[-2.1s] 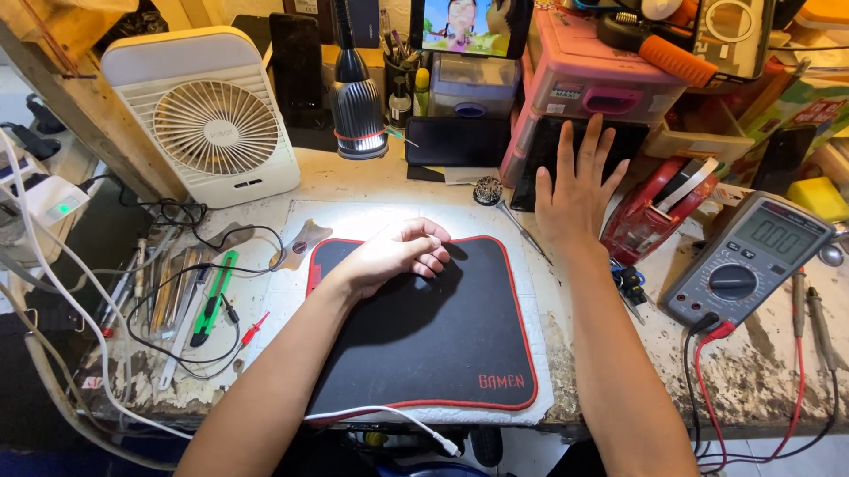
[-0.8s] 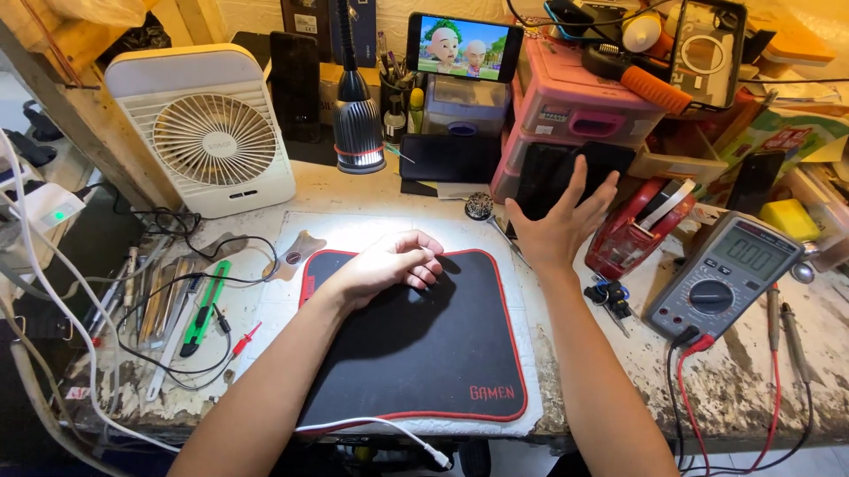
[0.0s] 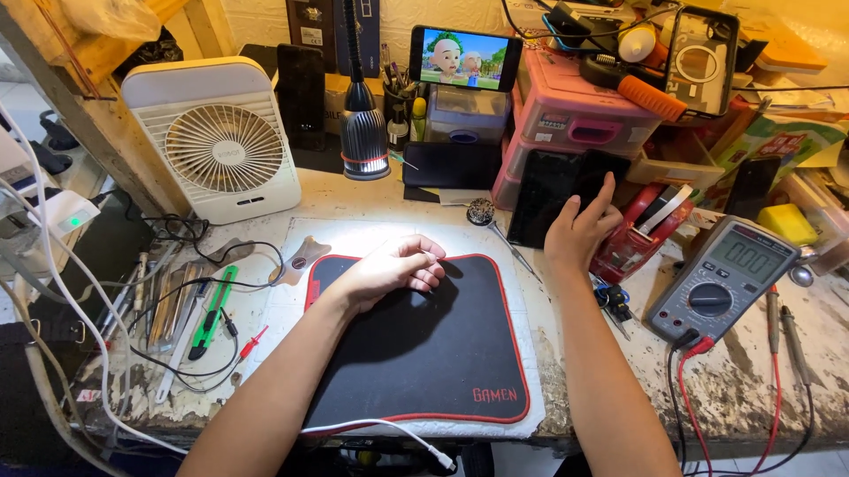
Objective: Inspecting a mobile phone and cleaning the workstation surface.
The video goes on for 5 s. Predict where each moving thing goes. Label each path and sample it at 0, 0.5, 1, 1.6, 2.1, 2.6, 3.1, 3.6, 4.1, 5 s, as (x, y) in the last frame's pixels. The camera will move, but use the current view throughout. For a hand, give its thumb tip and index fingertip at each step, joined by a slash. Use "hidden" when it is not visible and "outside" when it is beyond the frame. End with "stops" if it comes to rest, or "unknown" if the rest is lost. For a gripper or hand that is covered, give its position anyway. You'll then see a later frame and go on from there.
silver precision screwdriver: (516, 252) (516, 252) (516, 252) (516, 252) (516, 252) (516, 252) (492, 240) (442, 258) stops
left hand: (433, 258)/(445, 257) (433, 260)/(445, 258) (433, 259)/(444, 259) (431, 260)/(443, 259) (432, 260)/(443, 259) (431, 260)/(443, 259) (433, 259)/(438, 266) (414, 253)/(412, 257) (306, 244)/(297, 234) (311, 265)/(293, 241)
right hand: (574, 202)/(610, 176) (566, 201)/(609, 175) (519, 231)/(524, 245) (515, 243)/(516, 254) (513, 239)/(513, 250) (521, 235)/(522, 252) (501, 248)/(507, 256) (462, 265)/(462, 267) (460, 271)/(457, 264) (459, 272)/(457, 265)

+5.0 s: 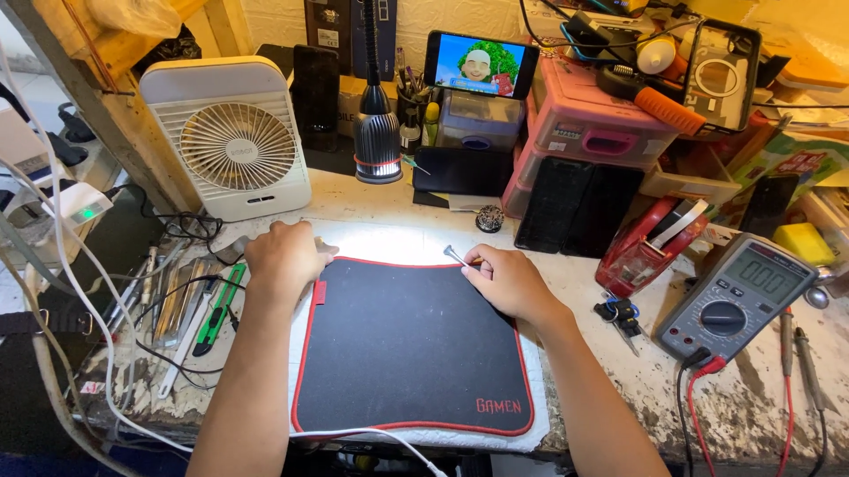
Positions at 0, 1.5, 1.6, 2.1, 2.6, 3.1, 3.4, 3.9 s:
flat metal pry tool: (322, 246) (343, 201) (351, 203) (374, 222) (368, 224) (365, 211) (360, 206) (334, 186)
left hand: (321, 261)/(305, 236) (342, 206)/(341, 202) (350, 206)/(349, 202) (375, 222)/(374, 218) (368, 232)/(364, 224) (363, 210)/(364, 220) (361, 203)/(356, 219) (322, 196)/(328, 178)

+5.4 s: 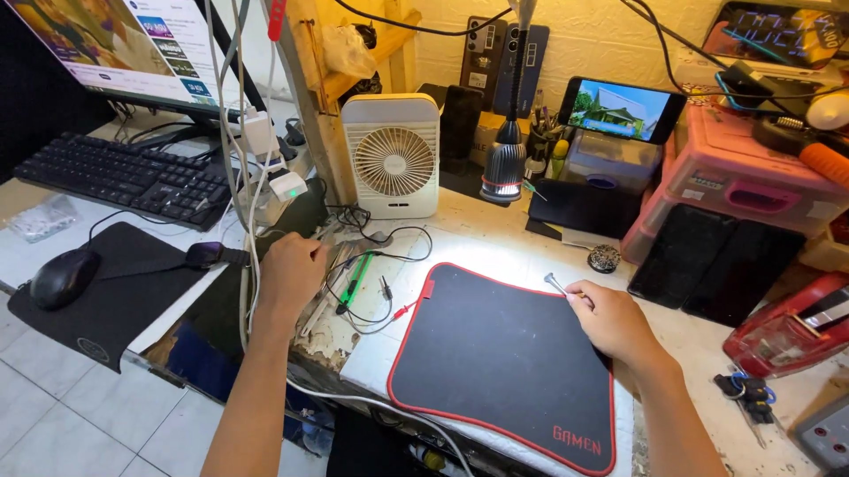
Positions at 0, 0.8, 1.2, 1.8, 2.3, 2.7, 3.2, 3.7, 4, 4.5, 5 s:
flat metal pry tool: (322, 242) hidden hidden hidden (366, 258) stops
black cable with red and black test clips: (377, 305) (377, 305) (384, 311) (397, 316) (397, 316) (397, 316) (397, 316) (399, 322) (400, 324) (411, 317) (411, 317)
green utility knife: (354, 284) (354, 284) (354, 284) (354, 284) (354, 284) (354, 284) (354, 284) (369, 274) stops
left hand: (321, 250)/(323, 262) (344, 266)/(340, 265) (356, 273)/(358, 279) (346, 289)/(344, 284) (322, 319)/(326, 294) (329, 315)/(315, 291) (336, 305)/(318, 286) (361, 294)/(358, 284) (359, 286)/(362, 283) (360, 293)/(355, 279) (354, 287)/(348, 277)

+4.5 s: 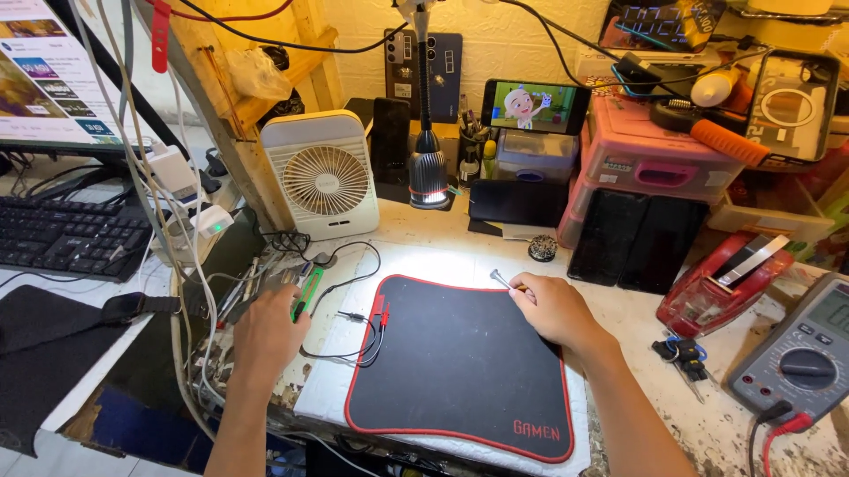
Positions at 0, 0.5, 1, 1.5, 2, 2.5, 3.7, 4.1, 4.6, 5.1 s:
silver precision screwdriver: (505, 284) (507, 282) (506, 281) (505, 281) (506, 282) (506, 282) (501, 270) (483, 260) (464, 250) (463, 251)
black cable with red and black test clips: (361, 334) (361, 334) (362, 340) (336, 331) (311, 277) (312, 280) stops
left hand: (303, 316)/(297, 302) (295, 312)/(288, 302) (322, 365)/(352, 347) (331, 367)/(346, 363) (295, 317)/(303, 297) (298, 320)/(307, 302) (368, 314)/(374, 299) (483, 260)/(483, 247) (444, 224)/(447, 227) (439, 226)/(442, 232)
right hand: (518, 295)/(510, 292) (517, 294)/(511, 291) (516, 290)/(509, 291) (514, 291)/(508, 291) (514, 292)/(508, 292) (513, 291)/(509, 292) (511, 279)/(503, 275) (491, 271)/(481, 270) (493, 271)/(490, 284) (491, 274)/(493, 284)

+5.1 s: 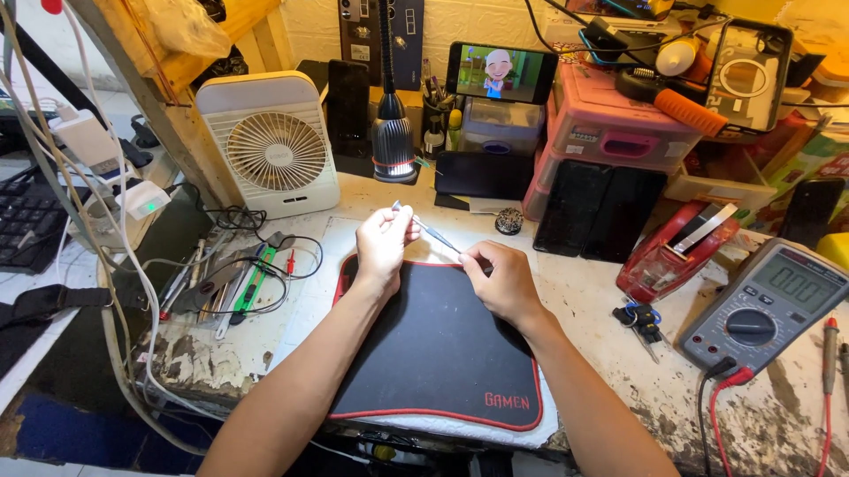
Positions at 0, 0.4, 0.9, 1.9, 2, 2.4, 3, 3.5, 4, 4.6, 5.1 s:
silver precision screwdriver: (432, 233) (433, 234) (431, 235) (429, 239) (428, 238) (429, 247) (429, 252) (430, 252) (432, 256) (453, 251) (471, 239)
left hand: (407, 207)/(410, 213) (407, 208)/(409, 213) (401, 212)/(408, 210) (401, 212)/(406, 213) (401, 213)/(406, 215) (406, 218)/(411, 220) (410, 218)/(416, 222) (410, 219)/(416, 222) (415, 219)/(419, 222) (450, 238)/(436, 215) (464, 252)/(461, 244)
right hand: (463, 256)/(464, 267) (465, 258)/(464, 267) (470, 247)/(466, 278) (457, 260)/(451, 276) (458, 268)/(450, 277) (455, 279)/(453, 288) (459, 280)/(446, 282) (461, 280)/(446, 280) (461, 278)/(447, 278) (459, 266)/(453, 242) (480, 260)/(484, 232)

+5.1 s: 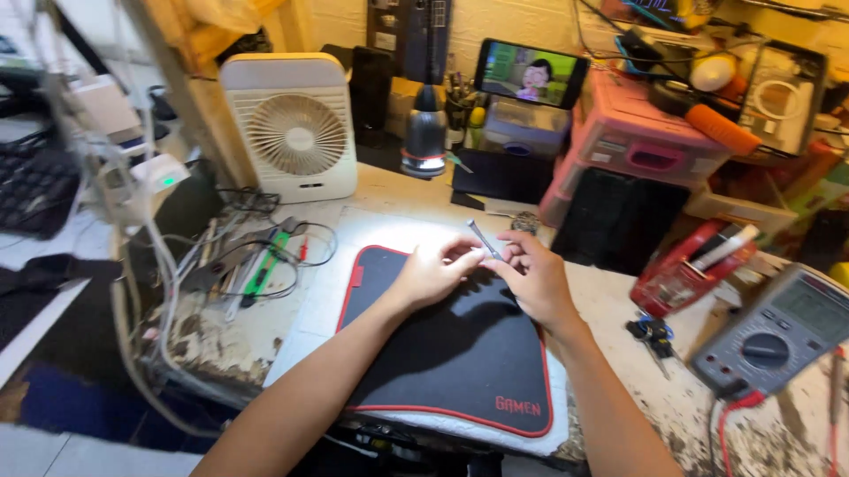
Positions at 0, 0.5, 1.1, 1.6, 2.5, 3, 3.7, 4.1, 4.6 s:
silver precision screwdriver: (486, 242) (408, 215) (260, 342) (265, 327) (271, 302) hidden hidden hidden hidden
green utility knife: (264, 266) (264, 266) (264, 266) (264, 266) (264, 266) (264, 266) (280, 251) stops
left hand: (479, 254)/(475, 246) (413, 213)/(417, 221) (256, 356)/(251, 368) (263, 323)/(256, 307) (232, 307)/(251, 311) (228, 310)/(234, 327) (281, 287)/(270, 286) stops
right hand: (493, 264)/(499, 236) (465, 271)/(462, 265) (470, 273)/(462, 278) stops

